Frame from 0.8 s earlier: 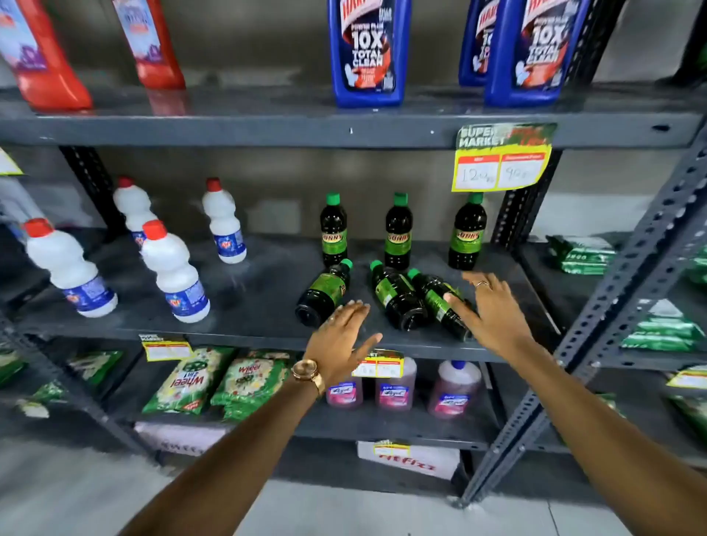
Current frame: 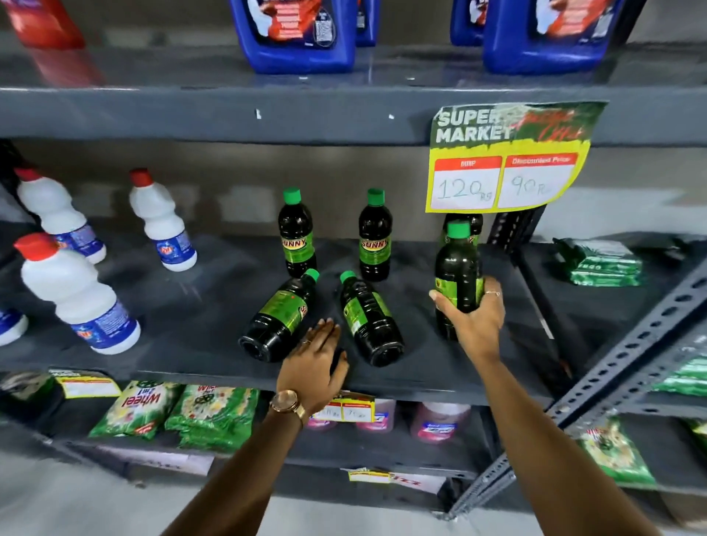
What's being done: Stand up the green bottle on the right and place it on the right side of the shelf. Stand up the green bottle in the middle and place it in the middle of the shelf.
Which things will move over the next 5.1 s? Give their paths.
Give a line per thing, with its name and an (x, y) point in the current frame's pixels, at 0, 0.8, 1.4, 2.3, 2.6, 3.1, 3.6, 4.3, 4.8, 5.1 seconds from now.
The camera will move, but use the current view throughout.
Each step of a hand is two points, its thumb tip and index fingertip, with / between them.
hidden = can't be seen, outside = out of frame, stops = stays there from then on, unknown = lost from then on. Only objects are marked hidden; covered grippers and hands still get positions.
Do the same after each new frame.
dark bottle with green cap and label: (457, 281) (464, 283) (470, 278) (496, 340) stops
dark bottle with green cap and label: (369, 319) (369, 319) (369, 319) (369, 319) (369, 319) (371, 301) (382, 289) (384, 279) (382, 327) (383, 332)
left hand: (341, 355)/(335, 327) (342, 354)/(334, 327) (342, 354)/(334, 329) (344, 354)/(338, 328) (272, 317)/(278, 295) (245, 316)/(244, 295) stops
right hand: (431, 295)/(461, 284) (435, 315)/(475, 288) (435, 308)/(480, 291) (452, 378)/(526, 362) (362, 370)/(405, 351) (349, 303)/(376, 307) (350, 317)/(393, 290) (342, 306)/(394, 295) (345, 353)/(389, 348) (347, 358)/(396, 350)

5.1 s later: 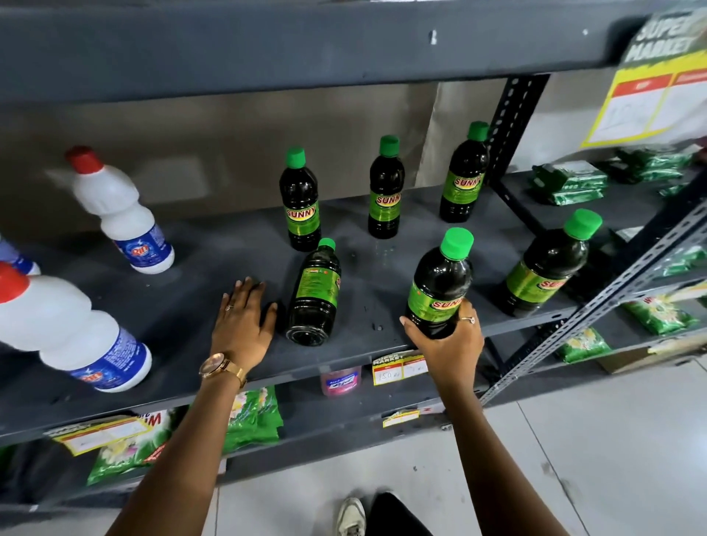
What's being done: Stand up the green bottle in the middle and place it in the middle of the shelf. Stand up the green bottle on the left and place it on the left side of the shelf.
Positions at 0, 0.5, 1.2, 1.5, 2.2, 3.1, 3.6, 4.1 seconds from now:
dark bottle with green cap and label: (547, 265) (547, 265) (547, 265) (547, 265) (547, 265) (547, 265) (547, 265) (532, 265)
dark bottle with green cap and label: (440, 285) (439, 284) (439, 284) (439, 284) (439, 284) (439, 284) (439, 284) (423, 283)
dark bottle with green cap and label: (315, 293) (315, 293) (325, 262) (318, 251) (320, 248) (324, 303) (318, 304) (318, 304)
left hand: (270, 305)/(261, 282) (270, 306)/(261, 285) (264, 309)/(257, 281) (264, 308)/(257, 280) (263, 308)/(256, 281) (263, 309)/(257, 283) (339, 377)/(313, 342) (453, 332)/(410, 298)
right hand: (404, 319)/(444, 300) (340, 349)/(361, 328) (306, 275)/(330, 271) (299, 289)/(330, 254) (301, 293)/(327, 256) (310, 369)/(335, 307) (416, 362)/(436, 339) (509, 322)/(528, 282)

